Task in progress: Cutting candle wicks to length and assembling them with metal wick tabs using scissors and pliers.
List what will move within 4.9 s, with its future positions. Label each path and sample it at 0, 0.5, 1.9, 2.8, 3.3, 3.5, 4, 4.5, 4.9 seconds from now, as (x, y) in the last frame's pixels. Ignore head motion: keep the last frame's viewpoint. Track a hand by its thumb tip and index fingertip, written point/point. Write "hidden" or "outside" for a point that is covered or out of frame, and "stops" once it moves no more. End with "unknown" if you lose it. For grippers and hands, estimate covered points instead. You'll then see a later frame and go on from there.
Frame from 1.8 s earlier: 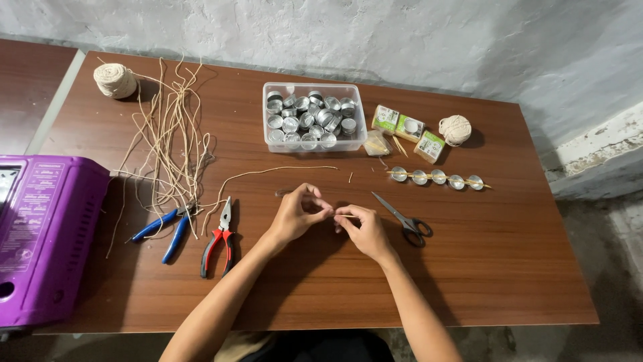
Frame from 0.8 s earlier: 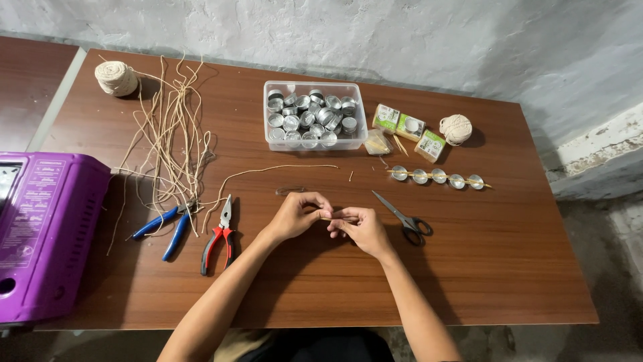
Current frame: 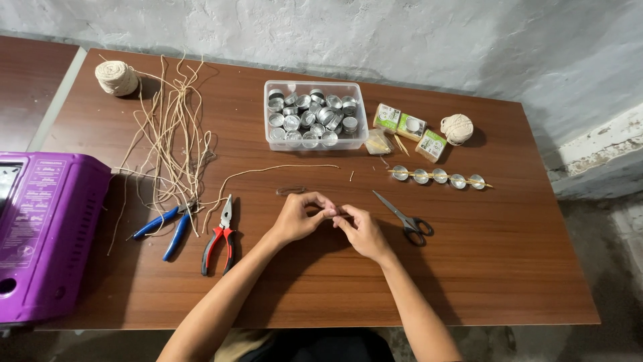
small bundle of wooden toothpicks: (340, 213) (341, 215) (341, 203) (340, 221) (338, 200) (342, 196) (333, 200) (332, 200) (331, 208)
left hand: (338, 215)/(333, 210) (335, 212)/(333, 207) (339, 213)/(338, 210) (327, 216)/(322, 217) (336, 211)/(335, 209) (334, 211)/(331, 207) (330, 206)/(327, 202) (329, 207)/(323, 204) (329, 209)/(319, 209)
right hand: (333, 218)/(328, 214) (337, 216)/(334, 215) (344, 202)/(342, 203) (339, 220)/(336, 218) (341, 200)/(339, 199) (343, 197)/(342, 196) (336, 202)/(334, 199) (336, 204)/(331, 200) (340, 207)/(333, 202)

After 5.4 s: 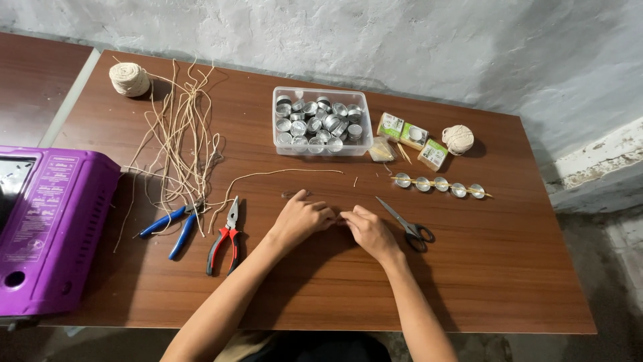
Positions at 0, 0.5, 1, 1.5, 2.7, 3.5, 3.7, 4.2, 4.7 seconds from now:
small bundle of wooden toothpicks: (337, 221) (337, 232) (323, 248) (342, 213) stops
left hand: (332, 219)/(327, 215) (332, 231)/(329, 230) (325, 247)/(327, 247) (339, 215)/(338, 204) (339, 211)/(336, 195) (346, 217)/(344, 206) (343, 214)/(340, 205) (344, 212)/(339, 205) (341, 211)/(335, 204)
right hand: (349, 222)/(340, 218) (339, 230)/(338, 226) (331, 242)/(331, 243) (344, 215)/(343, 214) (340, 214)/(338, 211) stops

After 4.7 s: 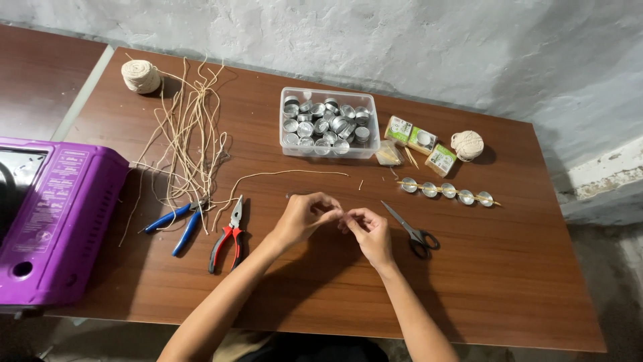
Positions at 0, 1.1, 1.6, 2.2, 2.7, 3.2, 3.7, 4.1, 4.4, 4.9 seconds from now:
red and black needle-nose pliers: (232, 230) (350, 214) (391, 201) (370, 210) (373, 208) (374, 208) (374, 208) (374, 209) (368, 214) (367, 210)
small bundle of wooden toothpicks: (345, 215) hidden (339, 225) (347, 215) (349, 215) (350, 212) (349, 209) (344, 213) (340, 214) (337, 204)
left hand: (344, 215)/(338, 208) (344, 241)/(341, 207) (333, 226)/(330, 219) (339, 221)/(340, 215) (343, 221)/(344, 215) (341, 219)/(342, 208) (342, 212)/(340, 201) (338, 214)/(338, 204) (338, 210)/(335, 201) (341, 207)/(340, 203)
right hand: (342, 216)/(342, 215) (340, 212)/(337, 222) (386, 205)/(377, 201) (347, 218)/(351, 213) (349, 217)/(356, 210) (349, 215)/(358, 209) (352, 213)/(359, 208) (347, 215)/(356, 211) (342, 219)/(348, 216) (347, 208)/(347, 211)

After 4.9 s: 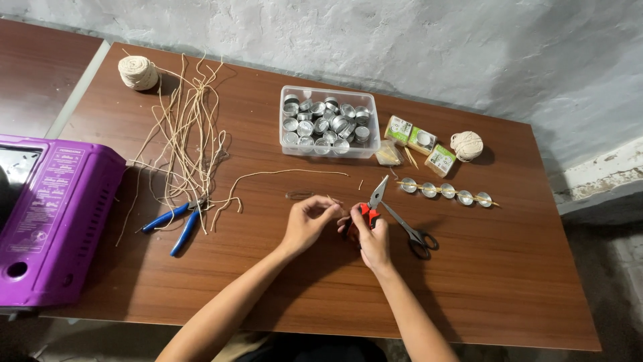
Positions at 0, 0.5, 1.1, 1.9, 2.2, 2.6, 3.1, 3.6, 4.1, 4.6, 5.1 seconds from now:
red and black needle-nose pliers: (369, 211) (362, 214) (354, 222) (350, 220) (350, 222) (351, 222) (351, 222) (350, 222) (350, 222) (350, 222) (356, 219)
small bundle of wooden toothpicks: (338, 204) (330, 191) (330, 192) (331, 194) (330, 195) (330, 195) (330, 194) (330, 194) (330, 194) (330, 193) (323, 185)
left hand: (342, 208)/(340, 203) (328, 203)/(323, 186) (325, 203)/(319, 188) (323, 205)/(314, 187) (323, 204)/(314, 187) (323, 205)/(314, 186) (323, 205)/(313, 185) (323, 204)/(314, 185) (323, 205)/(314, 185) (324, 204)/(315, 183) (318, 193)/(310, 179)
right hand: (348, 208)/(348, 211) (353, 217)/(359, 217) (353, 227)/(356, 220) (349, 225)/(354, 219) (353, 230)/(355, 220) (355, 230)/(356, 219) (356, 230)/(356, 218) (355, 230)/(355, 220) (357, 231)/(355, 218) (356, 231)/(354, 218) (361, 227)/(361, 216)

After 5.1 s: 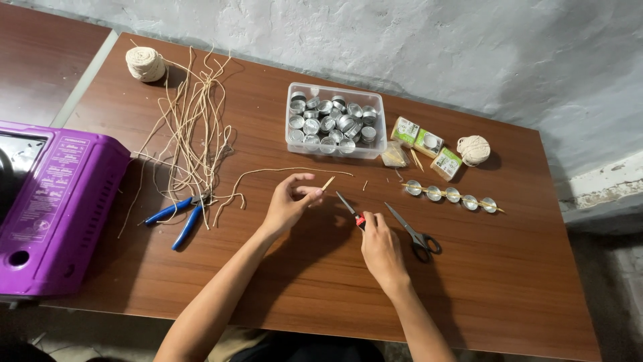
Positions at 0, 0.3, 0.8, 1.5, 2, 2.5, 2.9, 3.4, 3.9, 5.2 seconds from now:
red and black needle-nose pliers: (360, 220) (358, 227) (342, 234) (342, 234) (342, 234) (342, 234) (342, 234) (342, 233) (352, 235) (348, 212)
small bundle of wooden toothpicks: (327, 185) (331, 189) (344, 205) (346, 218) (346, 216) (344, 212) (344, 212) (337, 194) (333, 186) (327, 182)
left hand: (322, 193)/(315, 178) (327, 196)/(319, 180) (334, 209)/(329, 191) (337, 219)/(334, 202) (338, 221)/(335, 203) (337, 212)/(335, 197) (338, 212)/(340, 205) (329, 197)/(328, 191) (323, 190)/(322, 185) (320, 188)/(317, 182)
right hand: (364, 228)/(365, 217) (356, 238)/(366, 224) (339, 246)/(349, 215) (344, 223)/(345, 216) (346, 222)/(347, 215) (350, 214)/(349, 212) (351, 216)/(350, 214) (339, 238)/(349, 216) (357, 253)/(362, 235) (355, 225)/(350, 231)

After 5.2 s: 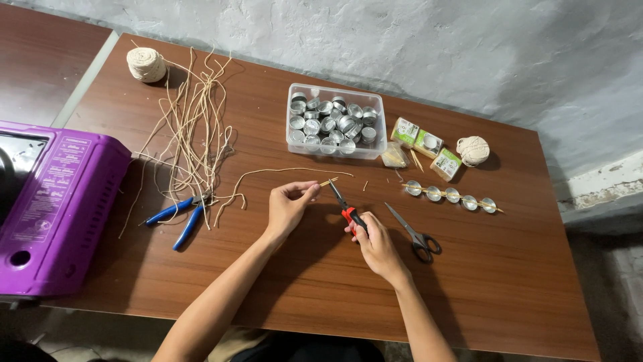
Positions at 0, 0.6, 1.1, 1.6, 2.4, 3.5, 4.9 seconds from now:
red and black needle-nose pliers: (349, 212) (348, 211) (347, 210) (348, 210) (348, 212) (359, 208) (333, 220)
small bundle of wooden toothpicks: (329, 182) (328, 181) (328, 181) (328, 182) (331, 184) (326, 178) (351, 217)
left hand: (321, 188)/(318, 182) (323, 188)/(320, 182) (323, 188)/(320, 181) (323, 189)/(320, 182) (325, 190)/(322, 184) (318, 184)/(315, 177) (346, 235)/(344, 209)
right hand: (356, 224)/(351, 231) (356, 225)/(351, 230) (353, 226)/(350, 229) (355, 227)/(354, 230) (357, 227)/(356, 229) (365, 224)/(363, 225) (360, 216)/(363, 209)

